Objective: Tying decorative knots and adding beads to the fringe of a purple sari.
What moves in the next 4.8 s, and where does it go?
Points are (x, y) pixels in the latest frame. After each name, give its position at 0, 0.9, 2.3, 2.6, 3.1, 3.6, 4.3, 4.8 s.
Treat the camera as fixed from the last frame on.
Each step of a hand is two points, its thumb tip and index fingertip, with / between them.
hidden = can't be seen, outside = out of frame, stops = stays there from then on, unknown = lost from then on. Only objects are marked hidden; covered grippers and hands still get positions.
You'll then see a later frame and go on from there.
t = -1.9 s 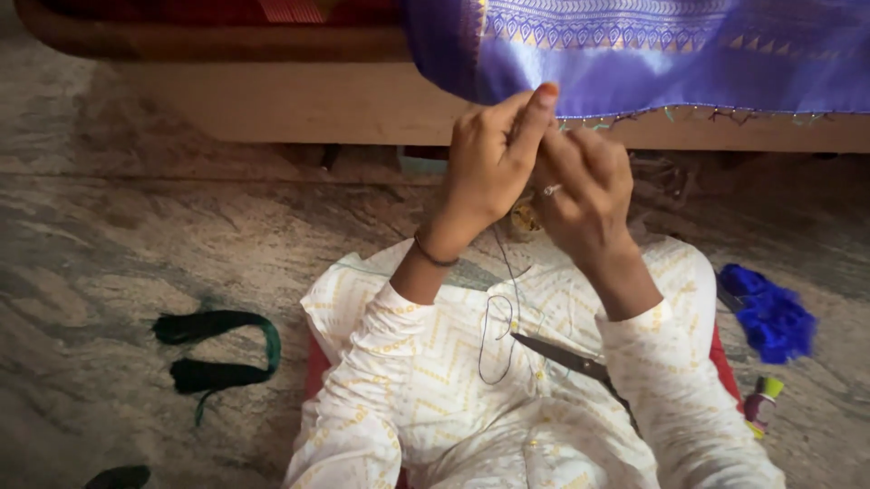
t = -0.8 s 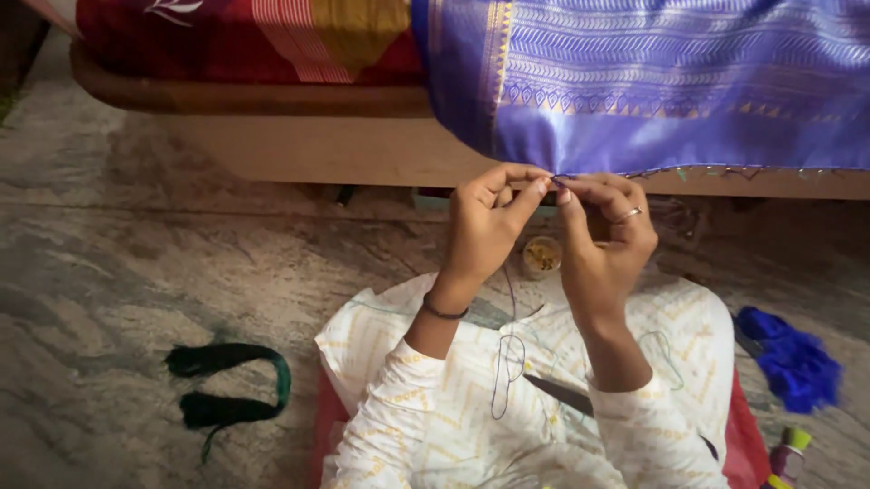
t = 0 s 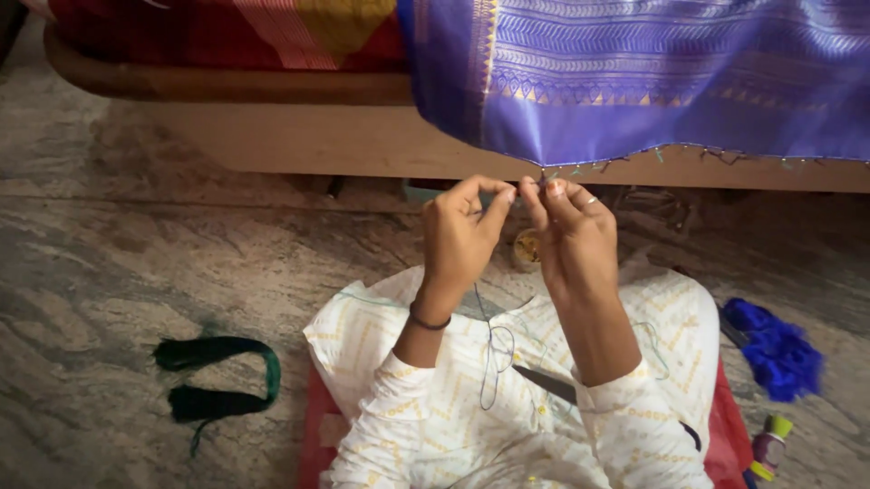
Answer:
large black-handled scissors: (568, 390) (568, 390) (568, 390) (568, 390) (568, 390) (568, 390) (568, 390) (615, 409)
purple thread with needle: (485, 315) (512, 320) (503, 306) (504, 307) (499, 310) (486, 310) (504, 323) (526, 328)
purple sari with gold border: (632, 75) (642, 70) (638, 77) (638, 77) (630, 85) (623, 87) (635, 93) (632, 93)
left hand: (509, 190)/(505, 194) (540, 157)/(541, 176) (541, 158)/(542, 159) (540, 159)/(544, 159) (537, 164)/(541, 165) (508, 183)/(510, 180) (538, 168)/(545, 159) (534, 143)/(529, 158)
right hand: (555, 185)/(548, 187) (549, 194)/(548, 184) (564, 175)/(574, 168) (555, 170)/(563, 161) (547, 183)/(555, 177) (556, 183)/(557, 187) (564, 233)/(563, 227) (638, 430)/(628, 409)

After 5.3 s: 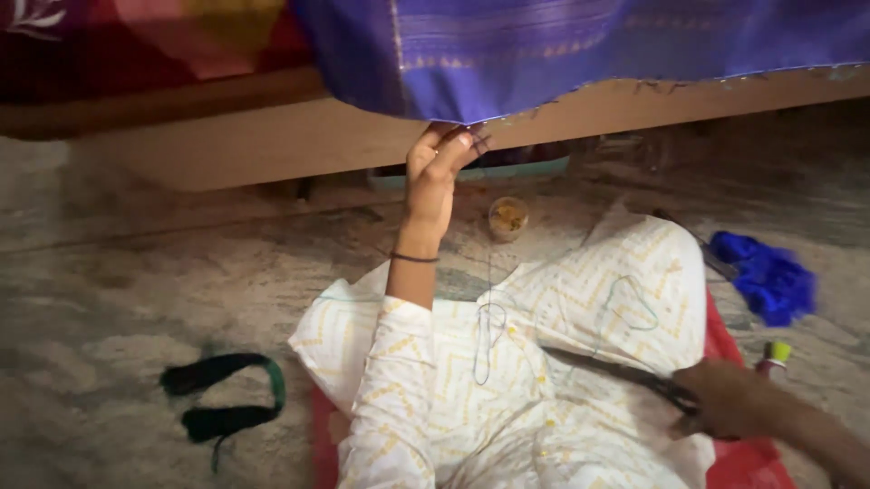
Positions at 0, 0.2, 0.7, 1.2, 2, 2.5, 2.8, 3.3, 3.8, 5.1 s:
large black-handled scissors: (639, 376) (677, 337) (658, 200) (602, 187) (563, 367) (548, 410) (563, 402) stops
purple thread with needle: (489, 285) (501, 286) (500, 284) (497, 283) (488, 285) (479, 310) (469, 297) (482, 280) (473, 275) (539, 257)
purple sari with gold border: (551, 41) (557, 42) (563, 37) (567, 36) (557, 38) (542, 44) (534, 43) (533, 41) (565, 29) (565, 29)
left hand: (460, 134)/(466, 121) (466, 132)/(477, 131) (470, 134)/(476, 135) (468, 148)/(476, 146) (472, 124)/(473, 119) (464, 121)/(464, 123) (457, 125)/(457, 129) (457, 131)/(455, 134) (230, 209)/(226, 208) (531, 189)/(523, 180)
right hand: (679, 428)/(689, 395) (751, 390)/(757, 372) (713, 275)/(719, 250) (629, 262)/(663, 239) (612, 411)/(606, 380) (619, 440)/(595, 414) (549, 318)/(541, 290) (485, 152)/(481, 150) (666, 294)/(658, 293) (686, 258)/(688, 258)

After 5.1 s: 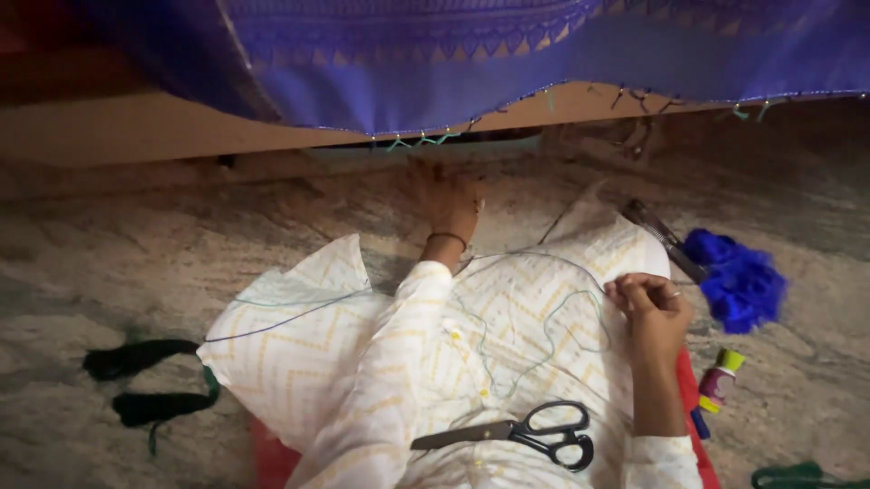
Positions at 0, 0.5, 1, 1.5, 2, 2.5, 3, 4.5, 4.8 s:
purple thread with needle: (476, 261) (462, 244) (416, 300) (379, 305) (377, 291) (377, 289) (382, 289) (384, 307) (363, 272)
purple sari with gold border: (469, 52) (469, 52) (469, 52) (469, 52) (469, 52) (469, 52) (469, 52) (467, 7) (465, 36)
left hand: (474, 182)/(467, 171) (485, 165)/(478, 166) (403, 204)/(444, 209) (364, 207)/(403, 210) (363, 209)/(399, 212) (364, 208)/(396, 211) (366, 211)/(399, 207) (352, 141)/(374, 143) (353, 145)/(367, 142)
right hand: (629, 278)/(631, 277) (574, 230)/(580, 214) (436, 242)/(441, 231) (386, 241)/(394, 240) (388, 241)/(394, 235) (387, 243)/(389, 233) (394, 239)/(396, 229) (395, 163)/(398, 153) (384, 159)/(383, 152)

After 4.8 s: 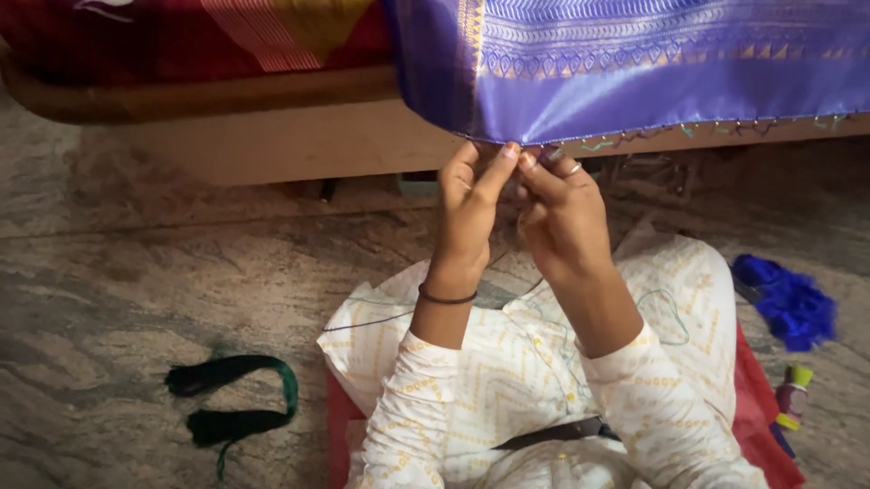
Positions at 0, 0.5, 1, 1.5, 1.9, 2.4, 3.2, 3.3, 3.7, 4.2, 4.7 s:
purple thread with needle: (503, 255) (504, 259) (628, 202) (635, 247) (632, 272) (594, 234) (554, 220) (560, 226) (550, 231) (523, 185) (538, 208)
purple sari with gold border: (625, 57) (625, 58) (628, 65) (620, 81) (617, 84) (616, 85) (632, 104) stops
left hand: (509, 147)/(517, 146) (501, 159)/(506, 143) (515, 177)/(522, 169) (515, 152)/(526, 151) (505, 152)/(515, 150) (491, 176)/(496, 171) (496, 236)/(490, 231) (499, 237)/(493, 232) (500, 236)/(497, 234) (500, 234)/(504, 227) (464, 225)/(466, 218)
right hand: (527, 160)/(528, 154) (506, 169)/(507, 157) (774, 316)/(774, 316) (778, 388)/(789, 397) (813, 454)/(829, 468) (758, 309)/(758, 309) (574, 194)/(585, 187) (563, 189)/(580, 179) (547, 194)/(572, 178) (525, 235)/(524, 224) (702, 285)/(692, 271)

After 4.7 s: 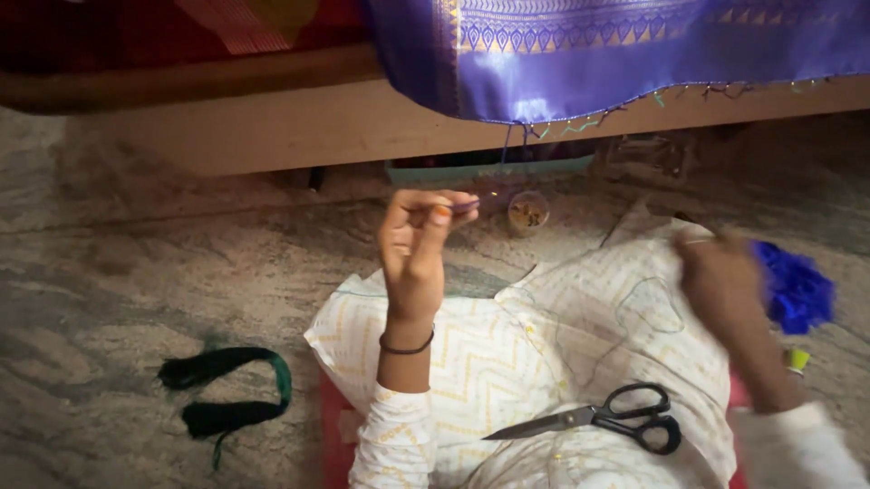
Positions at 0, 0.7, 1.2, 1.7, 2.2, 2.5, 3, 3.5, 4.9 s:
purple thread with needle: (523, 190) (478, 256) (645, 279) (643, 269) (709, 309) (610, 273) (705, 278) (655, 272) (543, 294)
purple sari with gold border: (605, 43) (605, 43) (632, 5) (636, 8) (654, 16) (661, 22) outside (668, 19) (638, 20)
left hand: (441, 209)/(443, 201) (448, 197)/(454, 192) (483, 160)/(486, 166) (469, 148)/(477, 161) (516, 99)/(518, 134) (529, 143)/(531, 133) (513, 138)/(519, 141) (485, 181)/(486, 180) (523, 127)/(521, 168)
right hand: (694, 265)/(684, 252) (495, 295)/(480, 285) (525, 188)/(521, 168) (520, 154)/(527, 145) (522, 184)/(513, 161) (550, 127)/(551, 128) (538, 138)/(541, 127) (528, 170)/(525, 168) (534, 175)/(524, 169)

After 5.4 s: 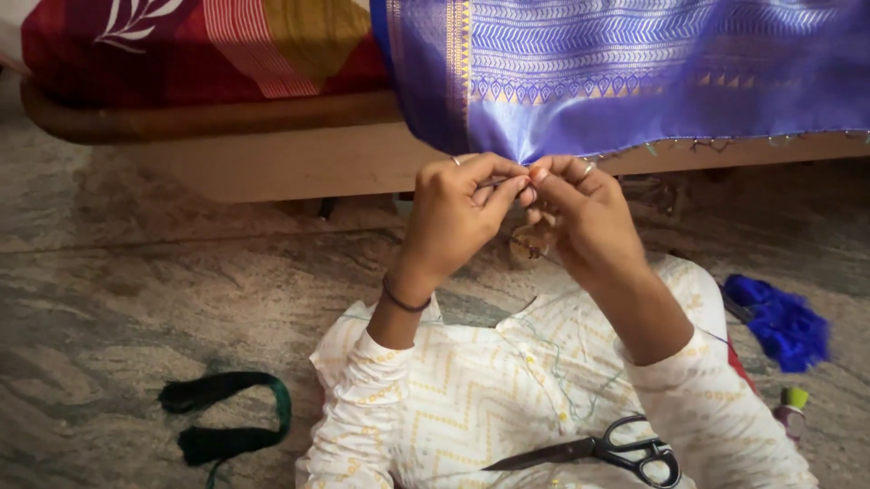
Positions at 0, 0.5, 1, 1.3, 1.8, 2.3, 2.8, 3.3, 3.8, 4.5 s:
large black-handled scissors: (576, 450) (576, 450) (576, 450) (576, 450) (576, 450) (576, 450) (576, 437) (627, 251) (607, 213) (581, 422)
purple thread with needle: (544, 228) (654, 293) (616, 296) (604, 291) (603, 280) (611, 269) (619, 263) (572, 258) (581, 281) (634, 248)
purple sari with gold border: (614, 71) (604, 56) (594, 57) (594, 67) (595, 82) (600, 70) (591, 77) (596, 82) stops
left hand: (520, 174)/(522, 168) (508, 163)/(508, 159) (469, 187)/(473, 181) (471, 192)/(475, 192) (490, 196)/(495, 197) (496, 166)/(491, 139) (492, 159)/(495, 159) (489, 167)/(493, 168) (488, 167)/(490, 169) (535, 212)/(533, 229)
right hand: (540, 169)/(537, 169) (518, 179)/(522, 165) (529, 179)/(532, 178) (526, 174)/(521, 179) (521, 179)/(517, 181) (597, 413)/(606, 402) (638, 454)/(616, 438) (632, 316)/(665, 304) (621, 279)/(661, 271) (593, 366)/(587, 323)

